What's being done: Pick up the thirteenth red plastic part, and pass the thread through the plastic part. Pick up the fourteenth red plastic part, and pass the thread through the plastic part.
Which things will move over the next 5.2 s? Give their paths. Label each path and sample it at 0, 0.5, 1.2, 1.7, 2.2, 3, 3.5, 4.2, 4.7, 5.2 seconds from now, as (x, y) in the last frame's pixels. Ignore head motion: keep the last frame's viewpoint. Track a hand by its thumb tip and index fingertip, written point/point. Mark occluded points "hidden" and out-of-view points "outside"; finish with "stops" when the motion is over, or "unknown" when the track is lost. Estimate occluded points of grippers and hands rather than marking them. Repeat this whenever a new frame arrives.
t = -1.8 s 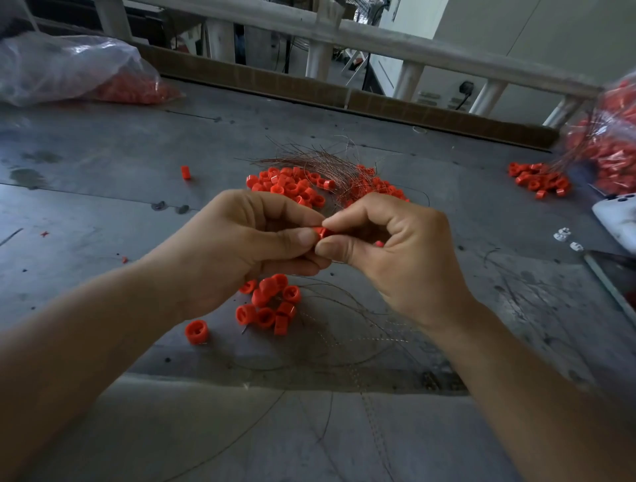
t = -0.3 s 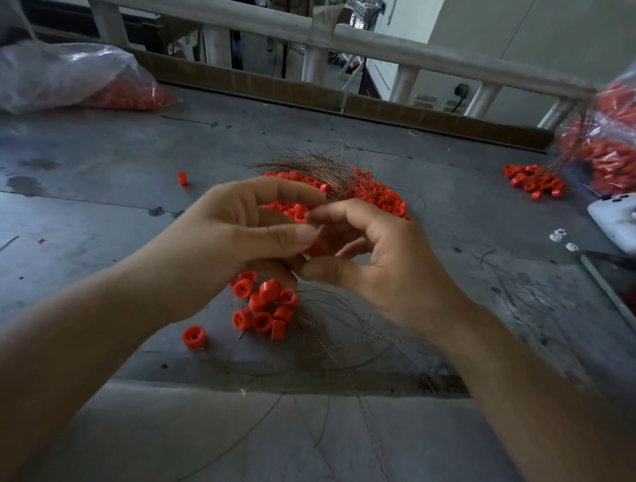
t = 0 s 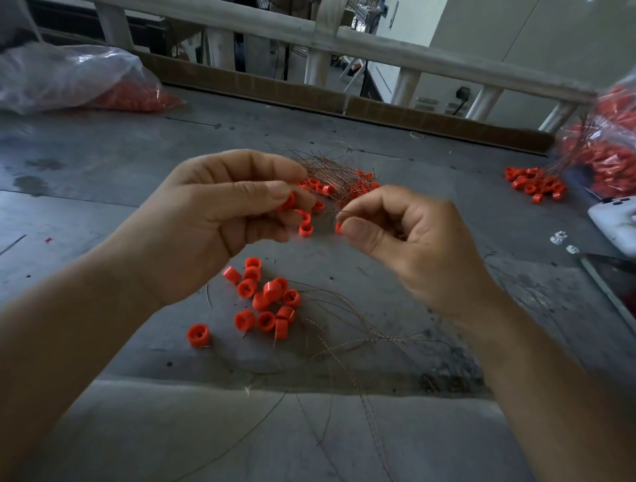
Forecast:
red plastic cap: (288, 202) (273, 252) (280, 263) stops
red plastic cap: hidden hidden hidden hidden (273, 221) (297, 231) (309, 225) (312, 220) (321, 228) (324, 227)
thin wire thread: (338, 212) (340, 263) (336, 286) hidden hidden hidden hidden hidden hidden hidden
thin wire thread: hidden hidden hidden hidden (347, 215) (432, 179) (339, 212) (337, 209) (339, 222) (341, 223)
left hand: (294, 208)/(311, 188) (284, 250)/(294, 232) (261, 208)/(283, 162) (256, 221)/(270, 219) (279, 230)/(290, 213) (319, 256)/(316, 232) (312, 257)/(321, 220) (321, 244)/(335, 215) (312, 250)/(347, 215) (314, 244)/(344, 207)
right hand: (335, 220)/(332, 226) (331, 253)/(340, 272) (326, 263)/(337, 272) (334, 249)/(344, 262) (340, 217)/(341, 205) (459, 126)/(472, 129) (335, 215)/(339, 207) (329, 223)/(343, 202) (323, 235)/(338, 212) (325, 233)/(343, 214)

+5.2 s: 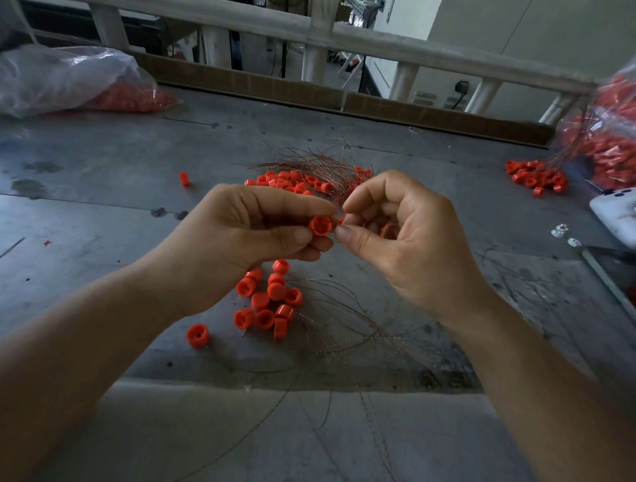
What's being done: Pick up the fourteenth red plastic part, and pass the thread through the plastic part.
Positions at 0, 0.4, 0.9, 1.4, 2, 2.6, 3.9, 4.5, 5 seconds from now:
red plastic cap: (321, 226) (320, 225) (323, 232) (313, 222) (314, 223) (307, 224) (312, 232) (316, 238) (316, 239)
small red plastic insert: hidden hidden hidden hidden (417, 228) (350, 211) (318, 232) hidden hidden
thin wire thread: (338, 221) (339, 221) (339, 241) (366, 268) (363, 266) (352, 274) (344, 282) hidden hidden
left hand: (311, 242)/(340, 205) (312, 246)/(340, 210) (311, 251)/(344, 229) (301, 241)/(333, 215) (303, 243)/(335, 218) (299, 240)/(318, 221) (313, 251)/(335, 223) (310, 255)/(336, 239) (309, 262)/(333, 245)
right hand: (322, 231)/(340, 212) (334, 228)/(344, 213) (317, 249)/(338, 226) (421, 217)/(416, 216) (411, 231)/(416, 219) (339, 229)/(341, 200) (308, 239)/(311, 202) (310, 244)/(311, 220) (310, 246)/(312, 226)

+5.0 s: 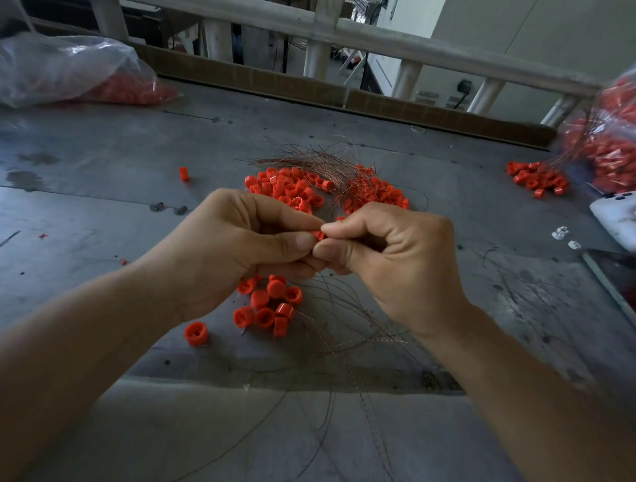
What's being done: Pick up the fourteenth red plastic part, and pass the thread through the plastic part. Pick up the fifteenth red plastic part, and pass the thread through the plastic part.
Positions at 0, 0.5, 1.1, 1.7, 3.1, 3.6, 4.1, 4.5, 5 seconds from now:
red plastic cap: (318, 237) (321, 249) (317, 239) (314, 228) (260, 278) stops
thin wire thread: hidden hidden hidden (341, 277) (323, 274) (337, 276) hidden hidden hidden
left hand: (310, 260)/(335, 243) (320, 273)/(339, 232) (343, 259)/(341, 189) (310, 224)/(341, 201) (303, 256)/(287, 256) (260, 215)/(278, 175) (260, 212)/(268, 205) (286, 222)/(294, 209) (290, 224)/(300, 207)
right hand: (311, 243)/(313, 223) (310, 261)/(291, 213) (299, 256)/(304, 257) (316, 226)/(303, 217) (313, 286)/(326, 280) (324, 253)/(333, 260) (330, 245)/(341, 254) (411, 189)/(416, 167) (386, 185)/(381, 179)

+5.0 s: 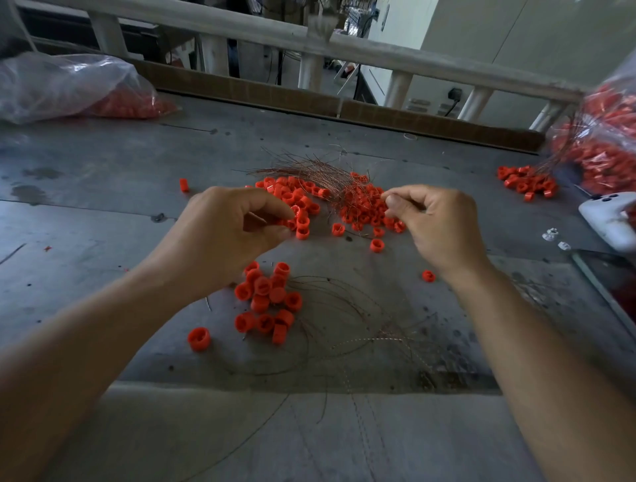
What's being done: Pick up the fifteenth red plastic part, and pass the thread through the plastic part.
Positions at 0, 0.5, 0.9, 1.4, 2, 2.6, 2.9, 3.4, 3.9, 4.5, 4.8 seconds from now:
red plastic cap: (290, 225) (305, 224) (307, 228) (311, 236) (314, 251) (313, 227) (315, 228) (318, 225) (321, 229) stops
thin wire thread: (388, 193) (387, 188) (382, 195) (376, 199) (335, 227) (365, 205) (350, 213) (346, 213) (341, 224) stops
left hand: (292, 234)/(302, 218) (316, 240)/(327, 212) (314, 240)/(329, 215) (318, 246)/(331, 222) (325, 264)/(337, 241) (313, 256)/(325, 221) (316, 258)/(324, 223) (310, 244)/(341, 218) (317, 257)/(346, 222) (315, 257)/(346, 219) (329, 254)/(342, 222)
right hand: (383, 194)/(378, 189) (373, 189)/(368, 179) (366, 198)/(363, 185) (367, 202)/(361, 186) (341, 225)/(334, 216) (365, 197)/(372, 207) (348, 207)/(356, 216) (344, 210)/(354, 222) (335, 226)/(343, 233) stops

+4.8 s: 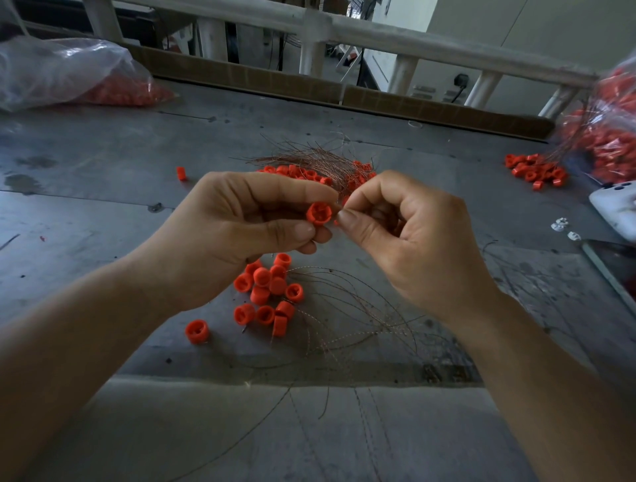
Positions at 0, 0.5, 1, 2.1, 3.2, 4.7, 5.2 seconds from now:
red plastic cap: (319, 213) (317, 211) (323, 216) (321, 215) (315, 221) (322, 245) (323, 249)
small red plastic insert: hidden hidden hidden (383, 224) (329, 216) hidden hidden
thin wire thread: (339, 208) (340, 209) (344, 231) (365, 259) (352, 264) (354, 296) (357, 308)
left hand: (324, 239)/(338, 207) (318, 236)/(334, 205) (320, 235)/(332, 211) (322, 244)/(340, 206) (309, 239)/(336, 214) (328, 273)/(344, 239) (330, 275)/(346, 202)
right hand: (331, 212)/(342, 217) (339, 215)/(339, 221) (320, 242)/(314, 246) (382, 222)/(378, 218) (319, 228)/(317, 204) (308, 260)/(300, 208) (302, 259)/(306, 253)

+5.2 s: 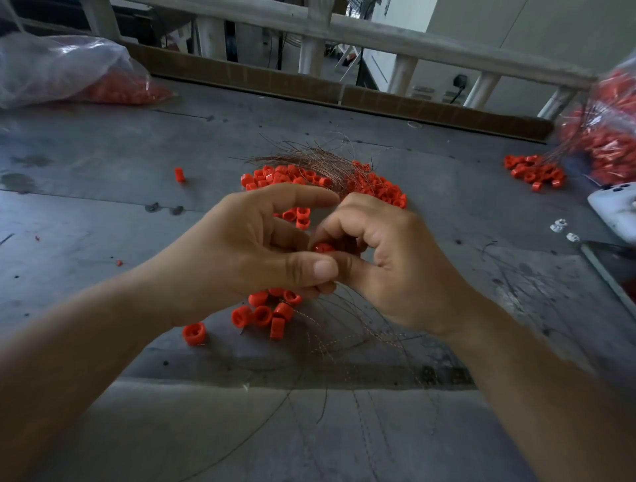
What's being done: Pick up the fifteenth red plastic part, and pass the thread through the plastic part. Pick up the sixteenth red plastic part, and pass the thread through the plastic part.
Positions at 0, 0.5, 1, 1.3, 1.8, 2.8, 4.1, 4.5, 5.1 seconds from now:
red plastic cap: (323, 248) (311, 223) (297, 191) (280, 242) (261, 301) stops
red plastic cap: hidden hidden hidden hidden hidden (254, 221) hidden hidden (315, 226)
thin wire thread: (358, 308) (343, 263) (328, 215) (338, 227) (316, 281) hidden hidden hidden hidden
thin wire thread: hidden hidden hidden hidden hidden hidden hidden (369, 205) (379, 179)
left hand: (331, 275)/(347, 201) (346, 255)/(344, 189) (286, 193)/(324, 184) (287, 221)/(294, 206) (299, 244)/(285, 246) (260, 221)/(268, 207) (306, 237)/(309, 229) (305, 239)/(310, 230) (329, 243)/(337, 224)
right hand: (302, 259)/(306, 253) (296, 255)/(307, 249) (324, 221)/(323, 221) (332, 230)/(330, 235) (306, 276)/(310, 277) (390, 178)/(393, 203) (362, 212)/(364, 188) (369, 203)/(370, 185) (376, 187)/(380, 162)

